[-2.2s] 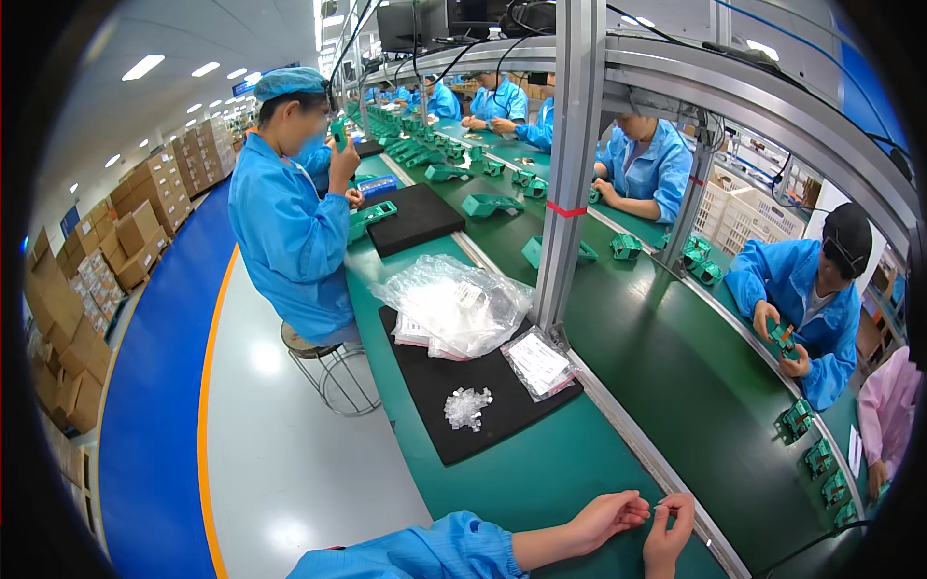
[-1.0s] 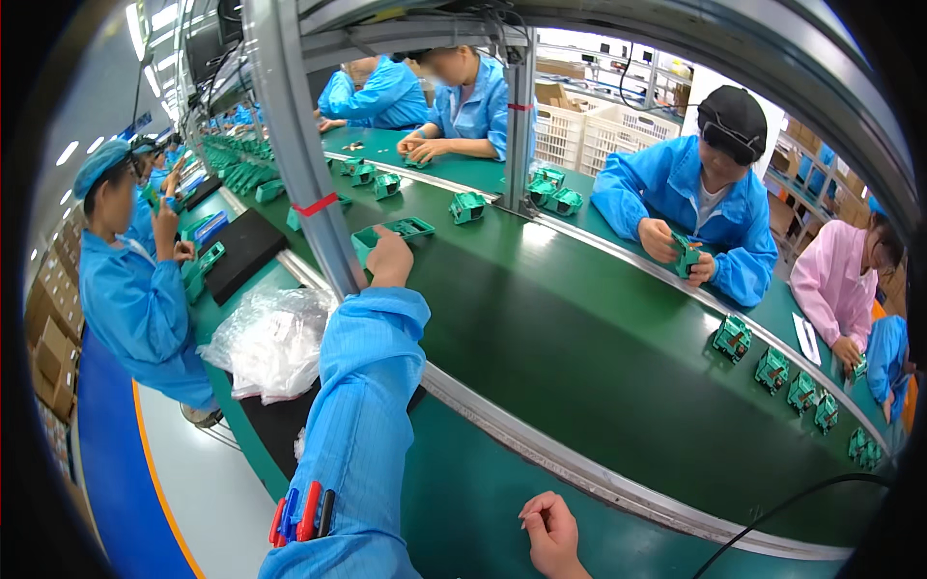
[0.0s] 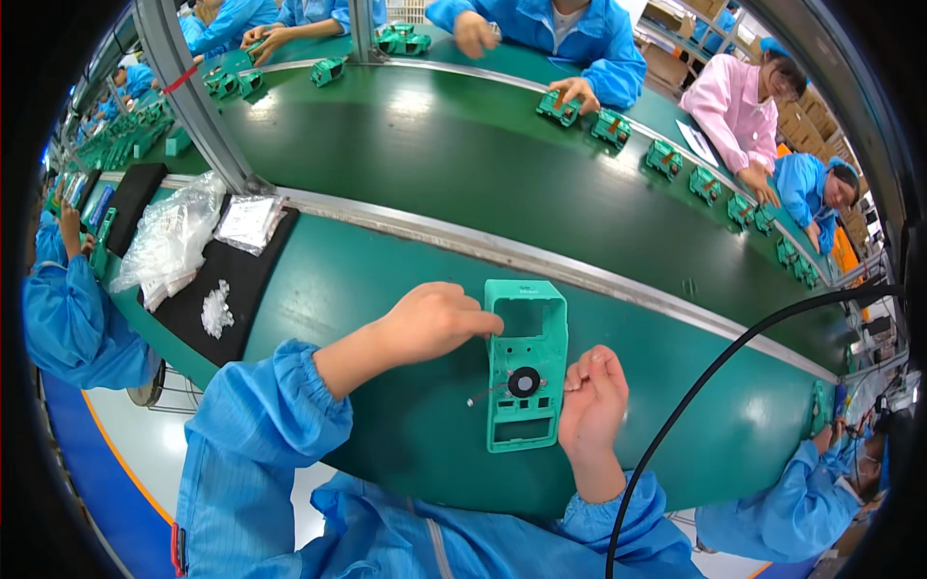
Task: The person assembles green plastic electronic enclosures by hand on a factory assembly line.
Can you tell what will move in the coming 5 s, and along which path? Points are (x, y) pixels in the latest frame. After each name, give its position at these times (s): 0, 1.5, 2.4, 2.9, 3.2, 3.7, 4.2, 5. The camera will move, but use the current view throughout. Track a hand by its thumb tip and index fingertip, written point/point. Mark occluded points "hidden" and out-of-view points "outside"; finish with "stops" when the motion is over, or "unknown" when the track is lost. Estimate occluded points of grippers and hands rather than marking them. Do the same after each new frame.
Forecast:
green plastic enclosure with fan: (524, 365) (501, 388) hidden hidden hidden hidden hidden hidden
left hand: (471, 330)/(488, 331) (521, 461)/(530, 440) (478, 426)/(490, 420) (456, 344)/(460, 331) (383, 244)/(392, 229) (373, 236)/(380, 226) (381, 238)/(387, 229) (414, 266)/(434, 260)
right hand: (596, 357)/(590, 357) (558, 360)/(561, 344) (707, 399)/(715, 389) unknown

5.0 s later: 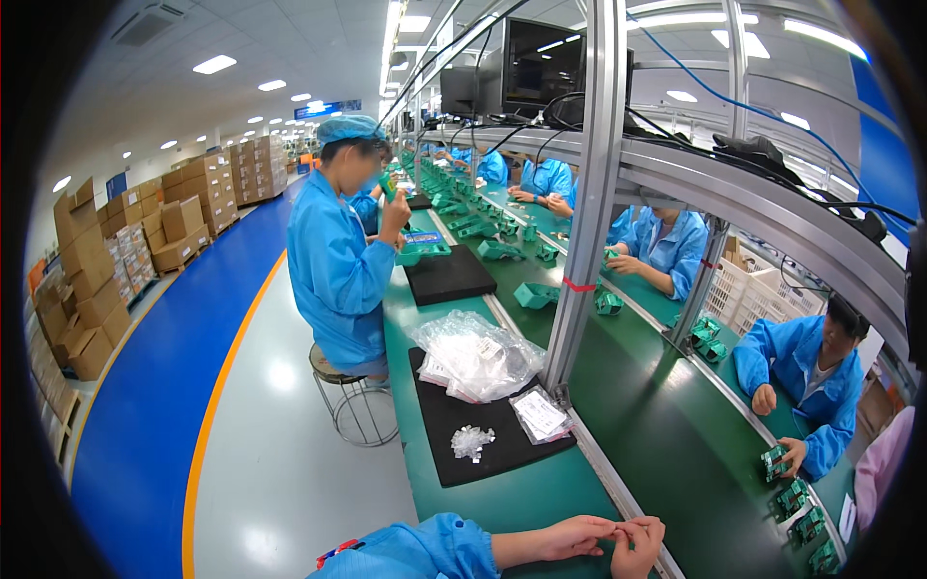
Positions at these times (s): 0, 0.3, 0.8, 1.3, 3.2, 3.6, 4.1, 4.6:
left hand: (611, 526)/(624, 531) (613, 527)/(619, 531) (611, 526)/(614, 531) (606, 522)/(620, 517) (607, 578)/(605, 574) outside/(617, 578) (610, 578)/(627, 578) (608, 575)/(620, 571)
right hand: (622, 532)/(627, 527) (625, 532)/(628, 529) (624, 531)/(628, 528) (634, 527)/(636, 530) (587, 550)/(581, 551) (613, 540)/(607, 543) (620, 538)/(613, 541) (589, 542)/(583, 546)

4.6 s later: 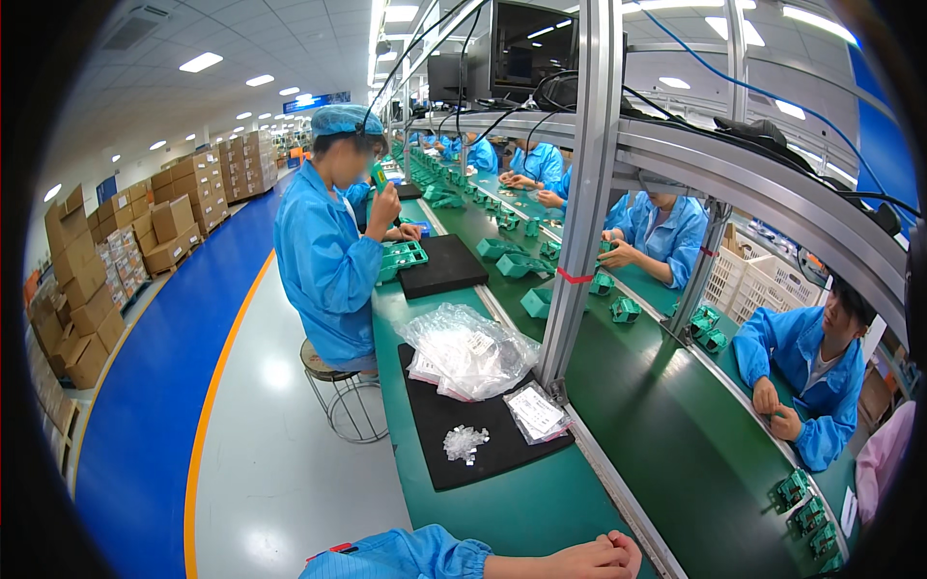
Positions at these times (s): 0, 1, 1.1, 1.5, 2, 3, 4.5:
green plastic enclosure with fan: (537, 303) (537, 303) (537, 303) (537, 303) (573, 294) outside outside
left hand: outside/(625, 578) (485, 268)/(485, 259) (499, 279)/(499, 265) (533, 337)/(534, 329) (548, 290)/(547, 285) outside outside
right hand: (594, 542)/(588, 546) (605, 540)/(602, 546) (603, 547)/(598, 550) (566, 568)/(570, 569) (567, 562)/(570, 562) outside outside

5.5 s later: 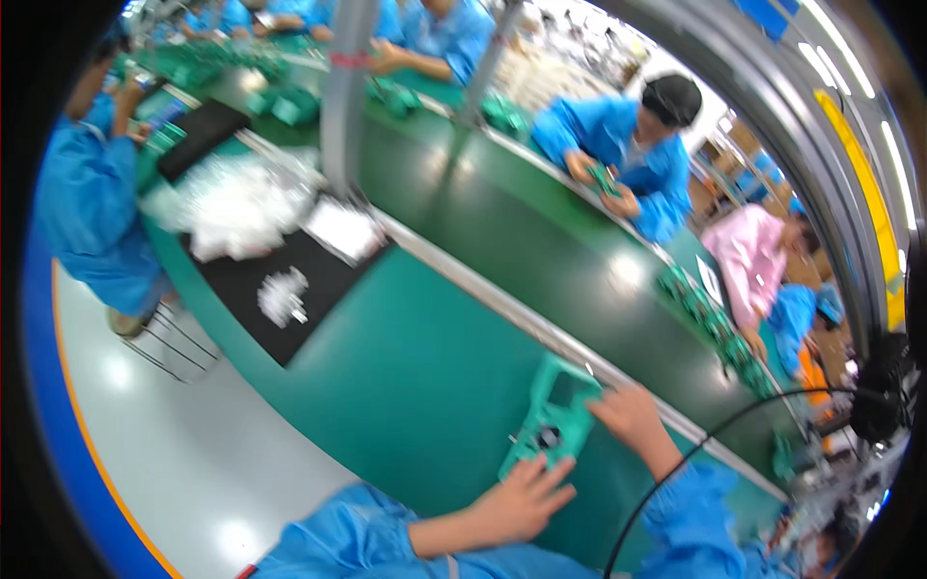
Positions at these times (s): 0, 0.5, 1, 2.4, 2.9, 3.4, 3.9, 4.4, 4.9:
left hand: (545, 518)/(571, 491) (552, 521)/(575, 501) (570, 462)/(582, 448) (532, 372)/(542, 376) (534, 367)/(540, 367) (532, 372)/(543, 371) (540, 373)/(547, 373) (522, 373)/(530, 378) (513, 372)/(517, 371)

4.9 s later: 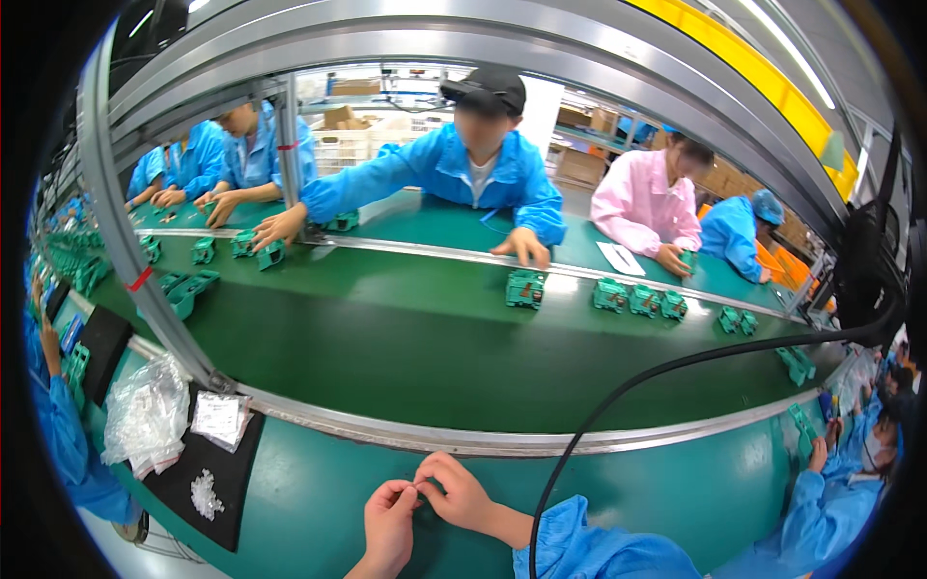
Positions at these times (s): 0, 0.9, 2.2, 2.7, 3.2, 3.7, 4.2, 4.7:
left hand: (409, 489)/(412, 487) (422, 487)/(428, 482) (422, 475)/(439, 480) (427, 477)/(439, 473) (405, 469)/(405, 450) (400, 474)/(404, 462) (377, 474)/(381, 460) (238, 293)/(234, 287)
right hand: (420, 485)/(421, 480) (429, 485)/(435, 481) (433, 469)/(439, 469) (433, 466)/(437, 463) (438, 470)/(441, 471) (440, 470)/(444, 475) (440, 468)/(442, 473) (421, 483)/(424, 480)

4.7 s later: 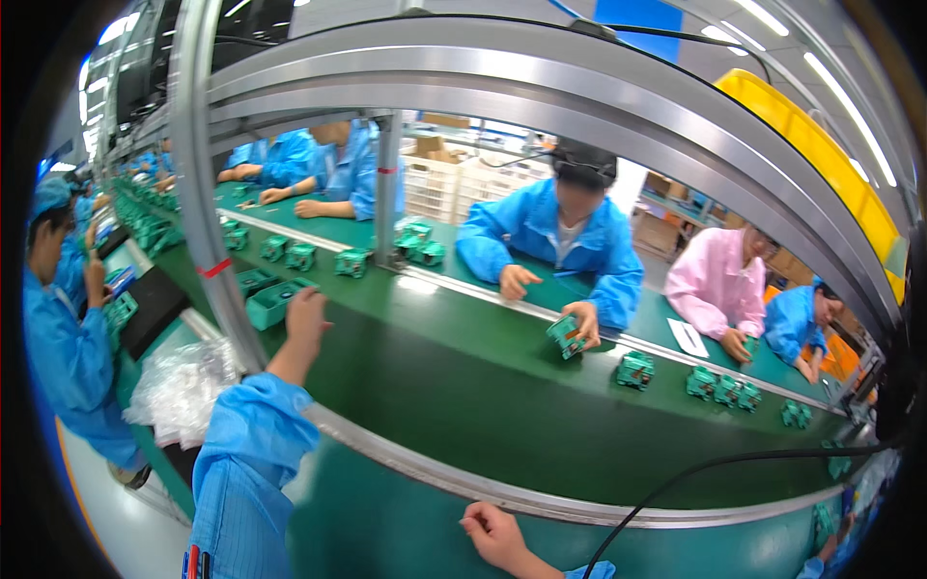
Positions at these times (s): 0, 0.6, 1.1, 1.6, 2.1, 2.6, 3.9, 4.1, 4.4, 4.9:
green plastic enclosure with fan: (275, 303) (292, 296) (387, 354) (481, 541) (469, 537) stops
left hand: (319, 298)/(314, 290) (287, 307)/(285, 305) (343, 353)/(343, 342) (443, 519)/(453, 508) (438, 514)/(449, 499) (435, 516)/(450, 499) (483, 568)/(478, 562) outside outside outside
right hand: (462, 522)/(466, 519) (461, 524)/(466, 521) (496, 498)/(494, 499) (518, 497)/(513, 503) (508, 502)/(504, 504) (507, 504)/(504, 507) (504, 523)/(510, 522) (500, 525)/(507, 524) (502, 522)/(508, 521) (498, 513)/(506, 511)

